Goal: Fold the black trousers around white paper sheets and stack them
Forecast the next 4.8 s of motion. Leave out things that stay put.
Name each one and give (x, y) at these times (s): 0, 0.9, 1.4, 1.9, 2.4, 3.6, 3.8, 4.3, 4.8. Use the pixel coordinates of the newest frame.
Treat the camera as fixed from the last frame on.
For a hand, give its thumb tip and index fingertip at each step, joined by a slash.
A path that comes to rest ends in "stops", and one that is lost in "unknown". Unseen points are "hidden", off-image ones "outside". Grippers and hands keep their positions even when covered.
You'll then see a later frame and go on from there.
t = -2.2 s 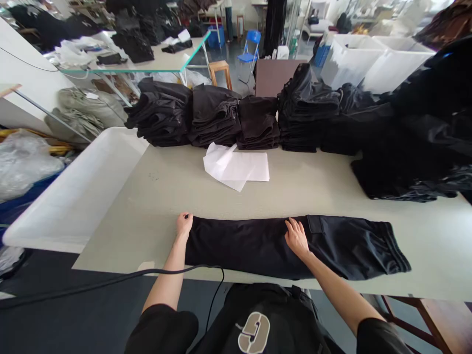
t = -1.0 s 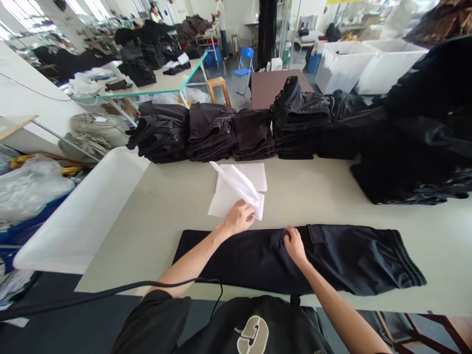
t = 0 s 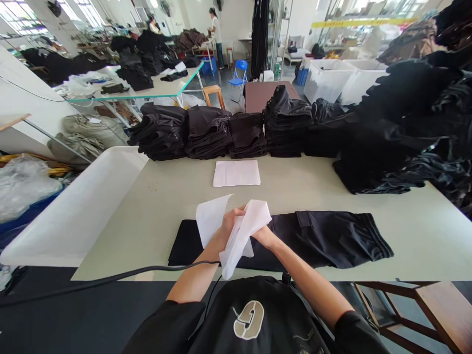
white paper sheet: (245, 234) (259, 247) (266, 229) (258, 231) (260, 230) (265, 240) stops
white paper sheet: (213, 218) (168, 218) (184, 186) (228, 165) (226, 170) stops
left hand: (245, 211)/(253, 213) (198, 221)/(192, 213) (202, 189)/(203, 187) (250, 182)/(248, 177) (236, 199)/(235, 195) (235, 251)/(236, 254) (237, 244)/(237, 239) (254, 239)/(255, 227) (185, 241)/(174, 240)
right hand: (241, 232)/(240, 220) (270, 224)/(272, 229) (285, 223)/(287, 227) (286, 221)/(286, 229) (288, 222)/(289, 230) (293, 231)/(293, 232) (284, 230)/(284, 223) (272, 237)/(270, 226) (276, 237)/(276, 224)

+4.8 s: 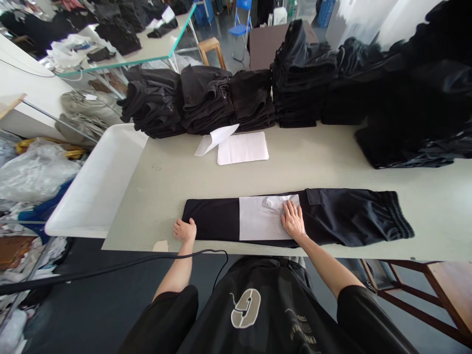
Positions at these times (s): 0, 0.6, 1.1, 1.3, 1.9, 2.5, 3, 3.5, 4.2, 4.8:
white paper sheet: (217, 140) (217, 140) (177, 135) (172, 139) (222, 143) (233, 143) (238, 147) (241, 145) (242, 139) (244, 141)
left hand: (192, 219)/(182, 217) (191, 212)/(189, 213) (187, 158)/(181, 148) (190, 156)/(185, 149) (235, 154)/(236, 156) (249, 150)/(252, 144) (235, 143)/(241, 140) (238, 124)/(237, 123) (232, 140)/(233, 132) (233, 142)/(233, 135)
right hand: (283, 215)/(283, 203) (282, 213)/(279, 204) (281, 212)/(280, 200) (281, 213)/(280, 200) (282, 208)/(278, 197) (248, 143)/(244, 145) (249, 146)/(249, 142) (247, 145)/(248, 139) (247, 139)/(249, 132) (256, 135)/(260, 130)

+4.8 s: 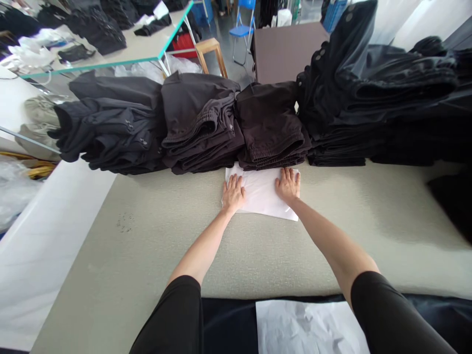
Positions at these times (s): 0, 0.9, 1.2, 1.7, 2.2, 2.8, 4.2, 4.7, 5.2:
black trousers: (347, 326) (347, 326) (347, 326) (347, 326) (347, 326) (362, 343) outside outside outside
white paper sheet: (310, 328) (310, 328) (305, 332) (308, 332) (312, 340) (312, 340) (363, 320) (361, 319) (369, 322)
left hand: (243, 188)/(243, 176) (243, 320)/(239, 309) (259, 350)/(250, 330) outside/(329, 340) outside/(245, 340) outside (304, 347)/(305, 323) (279, 334)/(277, 316) (279, 319)/(270, 304)
right hand: (278, 179)/(283, 169) outside/(397, 347) (371, 350)/(368, 340) outside/(372, 350) outside/(371, 349) outside outside/(368, 341) outside/(360, 349) outside/(371, 349)

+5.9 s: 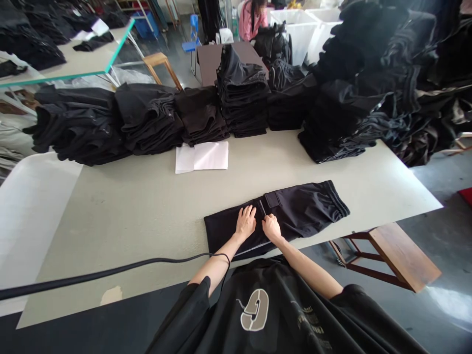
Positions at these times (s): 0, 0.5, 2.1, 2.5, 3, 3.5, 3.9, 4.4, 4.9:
black trousers: (277, 216) (278, 217) (232, 238) (235, 235) (244, 221) (252, 221) (254, 218) stops
right hand: (264, 220)/(264, 222) (269, 221)/(266, 214) (245, 234)/(240, 232) (264, 252)/(256, 234) (284, 220)/(280, 212) (292, 220)/(289, 214) (287, 221)/(286, 222) (284, 214)/(285, 218) (285, 216)/(286, 215)

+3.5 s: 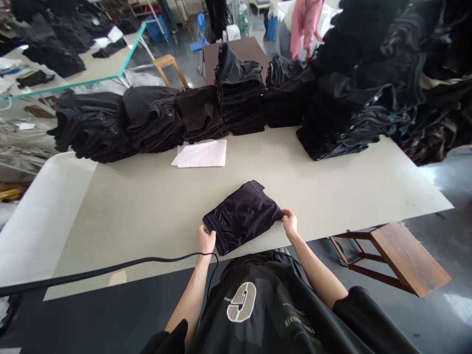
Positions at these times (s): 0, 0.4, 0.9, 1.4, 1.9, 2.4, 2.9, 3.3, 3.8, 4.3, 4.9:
left hand: (214, 230)/(212, 224) (250, 215)/(253, 214) (250, 216)/(253, 215) (249, 214)/(252, 214) (274, 214)/(276, 208) (276, 215)/(279, 209) (271, 209)/(273, 210) (271, 208)/(272, 208) (277, 212)/(278, 214) (261, 204)/(263, 204) (236, 223)/(231, 212)
right hand: (283, 217)/(281, 211) (279, 218)/(278, 218) (277, 211)/(277, 214) (277, 212)/(278, 212) (278, 217)/(281, 217) (279, 213)/(279, 214) (273, 212)/(279, 216) (273, 214)/(278, 217) (276, 212)/(278, 217) (280, 213)/(284, 218) (283, 208)/(279, 207)

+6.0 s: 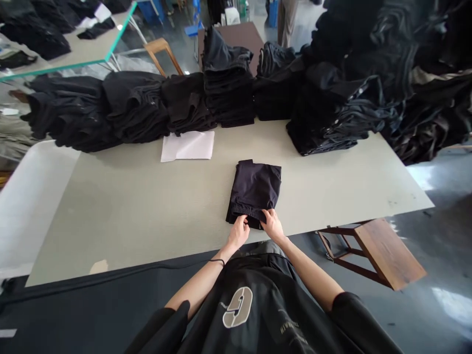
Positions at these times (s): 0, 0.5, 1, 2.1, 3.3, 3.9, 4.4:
left hand: (246, 224)/(249, 217) (262, 222)/(258, 202) (257, 211)/(257, 203) (254, 218)/(259, 215) (244, 221)/(247, 218) (232, 217)/(231, 214) (224, 215)/(217, 207)
right hand: (261, 222)/(260, 211) (272, 214)/(268, 215) (270, 210)/(271, 209) (269, 217)/(267, 214) (259, 226)/(250, 214) (264, 217)/(258, 212) (279, 207)/(274, 204)

